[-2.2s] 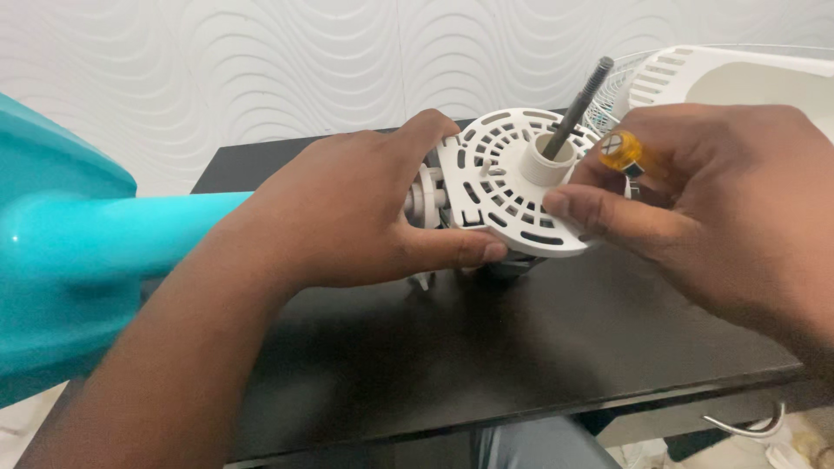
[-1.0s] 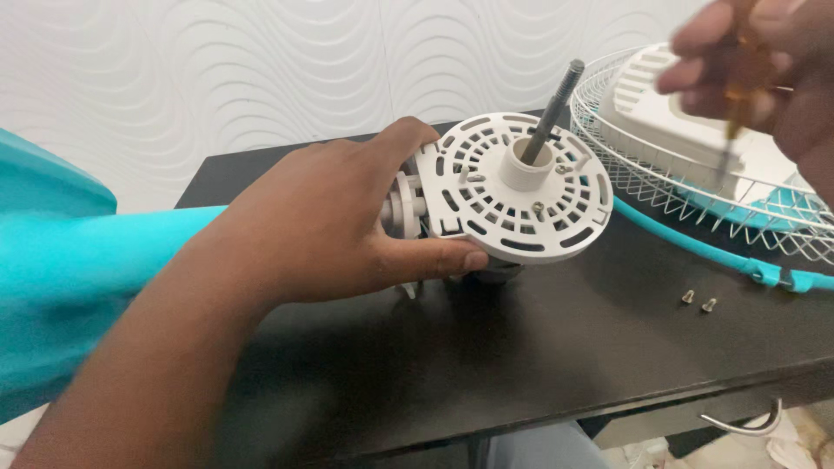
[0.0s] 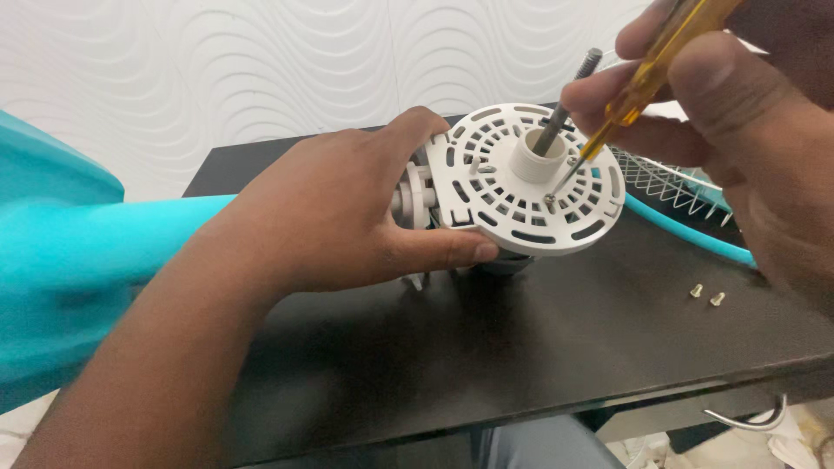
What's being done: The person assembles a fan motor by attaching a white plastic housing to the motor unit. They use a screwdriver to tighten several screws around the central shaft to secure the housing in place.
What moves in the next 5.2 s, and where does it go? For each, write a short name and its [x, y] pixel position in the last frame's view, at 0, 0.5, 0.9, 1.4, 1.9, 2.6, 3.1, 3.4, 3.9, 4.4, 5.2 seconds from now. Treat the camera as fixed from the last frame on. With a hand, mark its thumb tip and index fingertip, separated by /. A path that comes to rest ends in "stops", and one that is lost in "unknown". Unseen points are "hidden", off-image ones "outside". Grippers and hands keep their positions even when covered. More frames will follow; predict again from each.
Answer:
teal table fan with white motor housing: [470, 182] [472, 184] [475, 188] [474, 187] [479, 190] [468, 244] [467, 186] [480, 176] stops
yellow-handled screwdriver: [649, 78] [629, 77] [640, 62] [670, 50] [647, 56] [559, 140] [818, 39] [691, 67] [677, 58] [675, 66] [671, 69]
small metal screw: [550, 202] [554, 204] [555, 208] [552, 204] [559, 207] [549, 217] [540, 227] [555, 208] [547, 210] stops
left hand: [503, 267]/[437, 135] [501, 267]/[439, 138] [499, 270]/[430, 141] [504, 269]/[432, 140] [496, 271]/[428, 144] [431, 291]/[424, 196] [460, 267]/[421, 227] [483, 246]/[423, 226] [480, 249]/[431, 235] [492, 249]/[436, 232] [487, 252]/[434, 228]
right hand: [699, 65]/[643, 73] [648, 85]/[632, 65] [605, 72]/[620, 47] [585, 70]/[627, 67] [629, 66]/[640, 56] [633, 76]/[616, 75] [770, 79]/[720, 83] [744, 49]/[724, 33] [700, 39]/[673, 46] [692, 37]/[684, 82] [683, 56]/[679, 86]

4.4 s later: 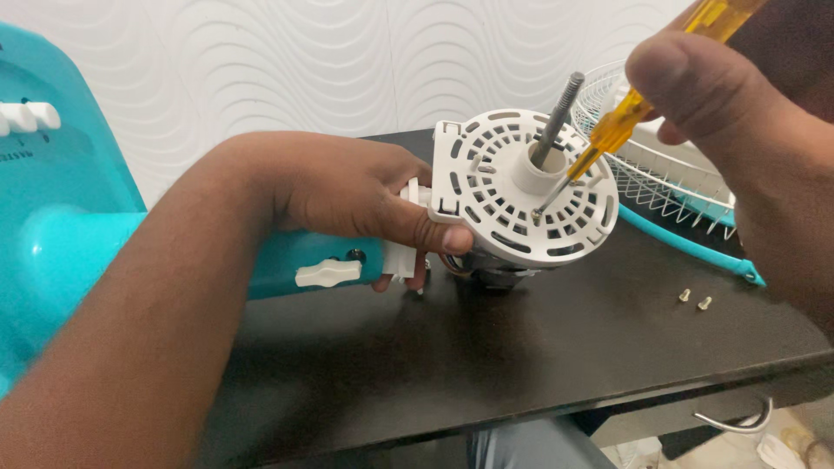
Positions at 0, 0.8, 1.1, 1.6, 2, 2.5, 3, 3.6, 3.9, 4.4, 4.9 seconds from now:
yellow-handled screwdriver: [648, 89] [644, 91] [634, 91] [631, 85] [636, 84] [642, 91] [626, 82] [639, 86] [639, 91] [635, 87] [623, 90]
right hand: [659, 65]/[658, 102] [651, 81]/[653, 106] [629, 75]/[646, 102] [640, 89]/[639, 89] [637, 92]/[640, 98] [607, 93]/[627, 115] [619, 82]/[580, 127] [666, 115]/[601, 118] [601, 47]/[566, 104] [629, 82]/[594, 117] [617, 114]/[605, 53]

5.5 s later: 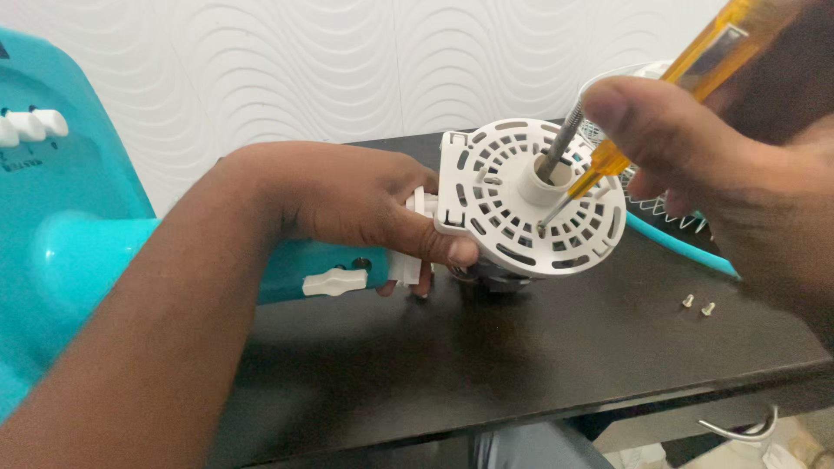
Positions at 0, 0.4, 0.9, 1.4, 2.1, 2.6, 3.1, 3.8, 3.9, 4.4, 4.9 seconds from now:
yellow-handled screwdriver: [659, 104] [652, 102] [653, 108] [637, 121] [720, 87] [714, 93] [713, 87] [683, 80] [684, 82] [666, 70] [690, 72]
left hand: [477, 264]/[432, 250] [476, 274]/[432, 254] [469, 277]/[434, 255] [475, 283]/[437, 254] [468, 273]/[427, 250] [464, 269]/[423, 245] [461, 271]/[416, 245] [472, 276]/[428, 252] stops
right hand: [624, 127]/[657, 128] [608, 124]/[620, 102] [616, 141]/[630, 67] [584, 128]/[615, 127] [697, 91]/[665, 98] [700, 91]/[659, 117] [708, 78]/[664, 118] [691, 90]/[651, 101] [631, 85]/[611, 101] [635, 83]/[658, 95] [698, 77]/[661, 107]

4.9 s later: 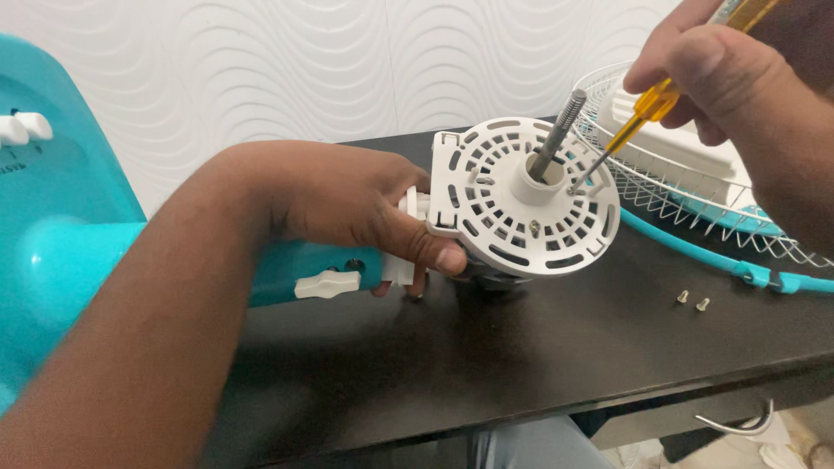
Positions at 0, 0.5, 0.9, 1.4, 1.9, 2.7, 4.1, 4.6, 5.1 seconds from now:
yellow-handled screwdriver: [688, 68] [677, 74] [682, 72] [682, 73] [675, 67] [668, 71] [648, 56] [681, 68] [636, 51]
right hand: [697, 72]/[659, 103] [671, 83]/[648, 109] [683, 78]/[652, 109] [670, 70]/[644, 104] [670, 65]/[648, 102] [636, 90]/[646, 82] [660, 43]/[610, 19] [664, 41]/[654, 49] [663, 25]/[649, 24]

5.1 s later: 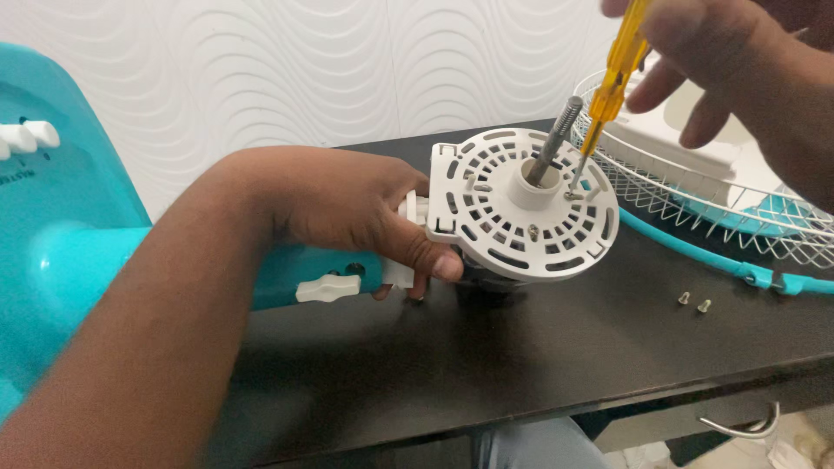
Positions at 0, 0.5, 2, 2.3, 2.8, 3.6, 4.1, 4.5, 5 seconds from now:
teal table fan with white motor housing: [464, 203] [460, 201] [466, 215] [462, 217] [456, 224] [450, 215] [447, 216] [455, 221] [458, 220]
yellow-handled screwdriver: [628, 52] [643, 66] [657, 192] [597, 204] [594, 208] [809, 262] [793, 262] [757, 156] [641, 142]
small metal screw: [704, 305] [704, 305] [704, 305] [704, 305] [704, 305] [704, 305] [692, 268] [621, 153] [526, 153]
small metal screw: [533, 232] [529, 229] [533, 262] [529, 263] [524, 267] [519, 254] [516, 257] [525, 262] [528, 260]
small metal screw: [571, 195] [567, 192] [578, 220] [571, 220] [566, 222] [561, 210] [558, 212] [565, 217] [567, 215]
left hand: [455, 275]/[410, 257] [455, 285]/[415, 264] [454, 305]/[432, 253] [455, 302]/[435, 232] [431, 303]/[410, 250] [431, 299]/[406, 250] [433, 300]/[410, 247] [441, 299]/[416, 245] [431, 298]/[416, 246]
right hand: [654, 27]/[641, 26] [650, 55]/[656, 69] [525, 299]/[580, 102] [521, 326]/[553, 127] [531, 320]/[537, 128] [731, 270]/[727, 251] [712, 257]/[718, 255] [651, 162]/[659, 138] [542, 148]/[543, 140]

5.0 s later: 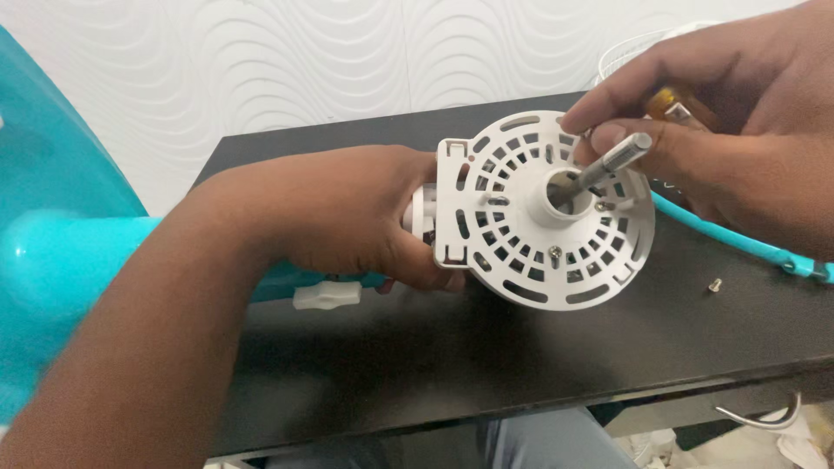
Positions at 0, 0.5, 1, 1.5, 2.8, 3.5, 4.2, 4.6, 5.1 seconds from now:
yellow-handled screwdriver: [697, 124] [680, 120] [655, 124] [644, 114] [673, 118] [677, 123] [671, 117] [663, 133] [667, 134]
small metal screw: [582, 135] [566, 138] [557, 154] [548, 158] [553, 159] [554, 160] [546, 155] stops
left hand: [447, 293]/[431, 235] [449, 300]/[434, 236] [447, 294]/[430, 227] [451, 298]/[436, 229] [444, 301]/[431, 240] [449, 301]/[437, 235] [436, 288]/[429, 226] [438, 291]/[431, 226] [430, 291]/[429, 239]
right hand: [578, 129]/[578, 120] [568, 128]/[569, 123] [586, 141]/[583, 139] [555, 156]/[573, 142] [568, 149]/[565, 127] [557, 148]/[553, 122] [562, 148]/[573, 128] [558, 139]/[549, 120] [569, 146]/[563, 131]

